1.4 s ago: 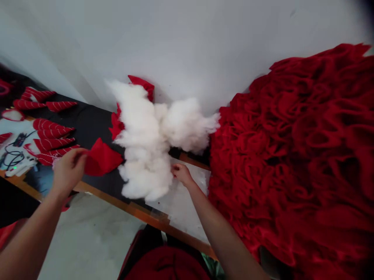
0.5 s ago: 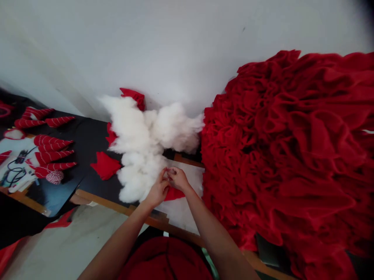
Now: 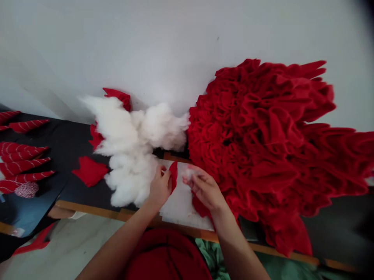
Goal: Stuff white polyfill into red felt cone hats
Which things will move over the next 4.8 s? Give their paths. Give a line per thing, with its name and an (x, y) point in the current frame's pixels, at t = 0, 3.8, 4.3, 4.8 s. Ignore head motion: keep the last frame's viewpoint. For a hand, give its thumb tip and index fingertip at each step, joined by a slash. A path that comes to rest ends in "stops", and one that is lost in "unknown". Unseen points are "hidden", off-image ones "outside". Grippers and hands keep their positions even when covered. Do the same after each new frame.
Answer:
red felt cone hat: (173, 176) (168, 200) (182, 208) (179, 206)
left hand: (169, 178)/(172, 176) (156, 182)/(157, 172) (176, 187)/(178, 192) (176, 189)/(172, 185)

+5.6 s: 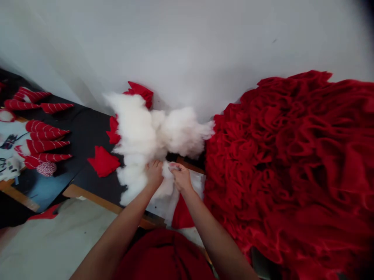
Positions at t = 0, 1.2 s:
white polyfill tuft: (168, 170) (187, 189)
left hand: (162, 168)/(164, 165) (179, 208)/(181, 200)
right hand: (169, 167)/(169, 165) (189, 190)/(191, 188)

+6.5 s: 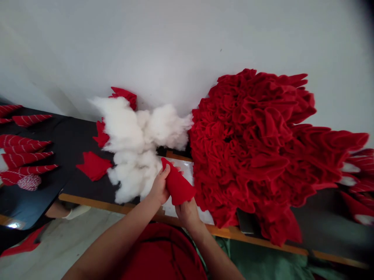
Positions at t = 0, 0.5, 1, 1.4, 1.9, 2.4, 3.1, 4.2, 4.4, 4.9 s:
red felt cone hat: (178, 184) (175, 180) (179, 183) (179, 181) (170, 176) (176, 178) (175, 179) (180, 188) (176, 186) (176, 186)
left hand: (170, 164)/(173, 164) (167, 162)/(169, 161) (172, 166)/(174, 164) (170, 165)/(175, 166) (159, 163)/(170, 167) (165, 163)/(176, 168) (166, 164)/(176, 169) (176, 191)/(177, 179) (171, 181)/(174, 173) (164, 136)/(166, 125)
right hand: (175, 190)/(170, 182) (176, 192)/(172, 181) (167, 191)/(169, 183) (179, 188)/(172, 182) (177, 191)/(168, 181) (178, 190)/(169, 178) (192, 184)/(191, 171) (173, 156)/(174, 139) (159, 139)/(150, 127) (167, 132)/(162, 131)

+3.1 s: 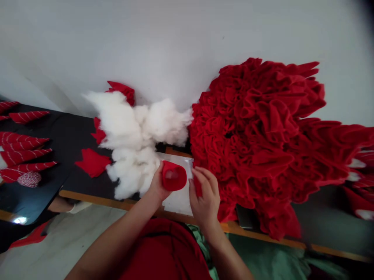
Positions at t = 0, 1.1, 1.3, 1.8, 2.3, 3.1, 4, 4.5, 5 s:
red felt cone hat: (174, 176) (178, 184) (175, 183) (175, 183) (175, 183) (176, 183) (179, 174) (184, 172) (182, 177)
white polyfill tuft: hidden hidden hidden (166, 127) (190, 128) (192, 209) (181, 184) (184, 180) (178, 181)
left hand: (164, 161)/(174, 166) (175, 188)/(176, 176) (169, 178)/(172, 169) (162, 131)/(164, 121) (161, 130)/(159, 116) (167, 196)/(174, 189) (178, 179)/(181, 177) (177, 175)/(179, 173) (175, 180)/(176, 173)
right hand: (189, 181)/(189, 168) (171, 153)/(172, 135) (157, 136)/(148, 122) (165, 128)/(160, 127) (193, 128)/(195, 126) (191, 217)/(190, 208) (185, 191)/(181, 180) (188, 187)/(189, 176) (188, 186)/(184, 180)

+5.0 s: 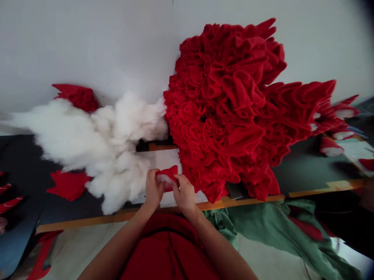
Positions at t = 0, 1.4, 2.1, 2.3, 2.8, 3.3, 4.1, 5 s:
red felt cone hat: (168, 175) (165, 182) (168, 178) (164, 181) (170, 180) (172, 180) (160, 172) (156, 168)
white polyfill tuft: (165, 180) (168, 188) (168, 182) (164, 183) (170, 180) (173, 182) (174, 171) (169, 176)
left hand: (162, 180)/(161, 173) (165, 178)/(166, 174) (162, 180)/(161, 177) (158, 180)/(158, 178) (166, 181)/(164, 179) (166, 183)/(165, 176) (153, 175)/(161, 173) (153, 162)/(154, 157)
right hand: (175, 182)/(170, 177) (172, 177)/(170, 175) (177, 178)/(177, 177) (172, 182)/(173, 182) (171, 184)/(175, 180) (181, 182)/(180, 180) (175, 172)/(174, 170) (174, 179)/(169, 167)

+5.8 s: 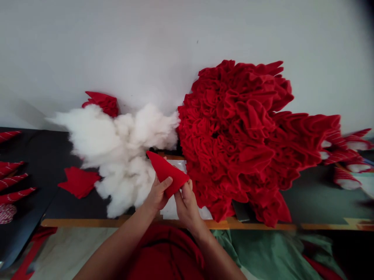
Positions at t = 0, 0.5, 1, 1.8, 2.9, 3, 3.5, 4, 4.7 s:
red felt cone hat: (169, 173) (174, 177) (168, 177) (165, 178) (160, 189) (157, 190) (160, 189) (187, 187) (194, 188)
left hand: (172, 176)/(167, 161) (178, 182)/(175, 169) (166, 171)/(167, 170) (164, 170)/(165, 170) unknown
right hand: (176, 187)/(172, 173) (174, 187)/(170, 181) (180, 188)/(174, 184) (186, 189)/(186, 181) (163, 196)/(160, 189) (162, 198)/(154, 196) (173, 205)/(163, 196) (206, 206)/(198, 202) (203, 199)/(196, 189)

